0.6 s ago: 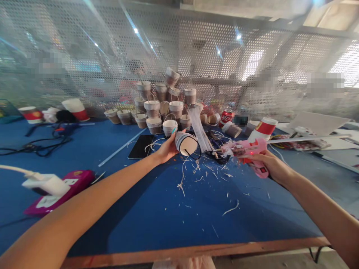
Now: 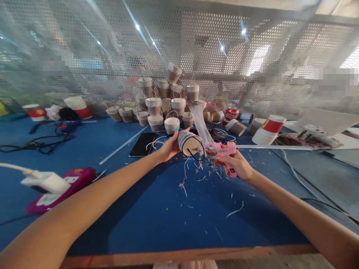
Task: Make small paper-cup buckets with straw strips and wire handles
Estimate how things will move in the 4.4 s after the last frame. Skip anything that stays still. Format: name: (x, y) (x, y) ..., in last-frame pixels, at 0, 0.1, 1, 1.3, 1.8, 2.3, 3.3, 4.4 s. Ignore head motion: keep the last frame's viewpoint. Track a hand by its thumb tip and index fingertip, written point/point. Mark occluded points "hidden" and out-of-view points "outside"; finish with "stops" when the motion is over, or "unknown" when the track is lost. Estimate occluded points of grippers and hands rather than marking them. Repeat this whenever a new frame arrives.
right hand: (215, 157)/(213, 158) (216, 156)/(215, 160) (210, 160)/(218, 170) (210, 160)/(222, 169) (210, 160)/(219, 169) (210, 162)/(219, 170) (211, 162)/(214, 166) (210, 163)/(219, 170)

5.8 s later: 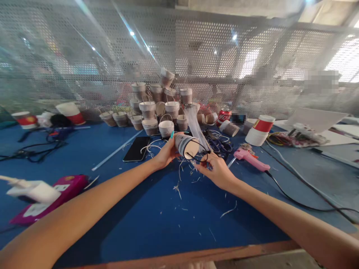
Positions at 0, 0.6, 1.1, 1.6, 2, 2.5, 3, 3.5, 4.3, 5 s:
right hand: (196, 164)/(204, 169) (204, 157)/(205, 168) (203, 158)/(208, 171) (205, 155)/(207, 166) stops

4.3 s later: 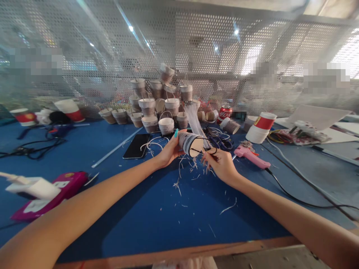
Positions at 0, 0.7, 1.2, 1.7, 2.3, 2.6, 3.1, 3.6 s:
dark-striped paper-cup bucket: (191, 144) (192, 144) (192, 144) (192, 144) (192, 144) (192, 145) (185, 137) (185, 137)
left hand: (180, 135)/(187, 131) (180, 135)/(186, 131) (180, 135)/(186, 131) (180, 135)/(186, 131) (180, 136)/(186, 131) (180, 136)/(186, 131) (174, 133)/(181, 131) (181, 138)/(191, 139)
right hand: (204, 151)/(205, 162) (203, 152)/(205, 162) (202, 154)/(204, 164) (202, 154)/(205, 164) (203, 156)/(205, 167) (203, 156)/(206, 167) (215, 151)/(210, 152) (211, 153)/(211, 150)

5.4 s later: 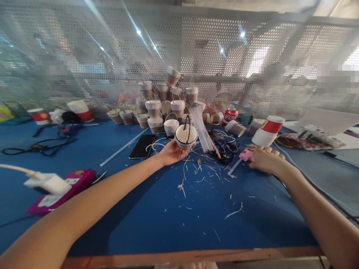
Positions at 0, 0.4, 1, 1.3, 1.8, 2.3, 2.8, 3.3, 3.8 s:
dark-striped paper-cup bucket: (186, 137) (189, 139) (194, 148) stops
left hand: (183, 138)/(194, 141) (182, 137)/(191, 138) (185, 136)/(193, 133) stops

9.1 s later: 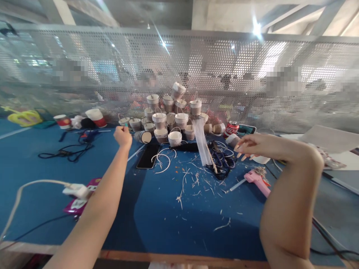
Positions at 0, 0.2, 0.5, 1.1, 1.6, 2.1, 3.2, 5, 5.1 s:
bundle of white straw strips: (201, 142) (201, 142) (202, 142) (222, 125) (226, 111) hidden (237, 132) hidden (228, 144)
bundle of dark cords: (221, 160) (221, 160) (221, 160) (221, 160) (221, 160) (224, 162) (222, 162) (195, 161) (194, 160)
small teal cutter: hidden (131, 118) (169, 129) (177, 153) (209, 158) hidden (164, 160) (174, 127) (175, 125)
left hand: (127, 129)/(128, 129) (130, 122)/(131, 125) (164, 130)/(157, 134) (173, 145)/(172, 146) (206, 160)/(206, 144) (213, 176)/(210, 171) (161, 160)/(166, 158) (172, 131)/(176, 127) (175, 128)/(179, 125)
right hand: (236, 151)/(236, 150) (227, 147)/(231, 152) (200, 144)/(211, 143) (218, 139)/(218, 140) (217, 128)/(214, 129) unknown

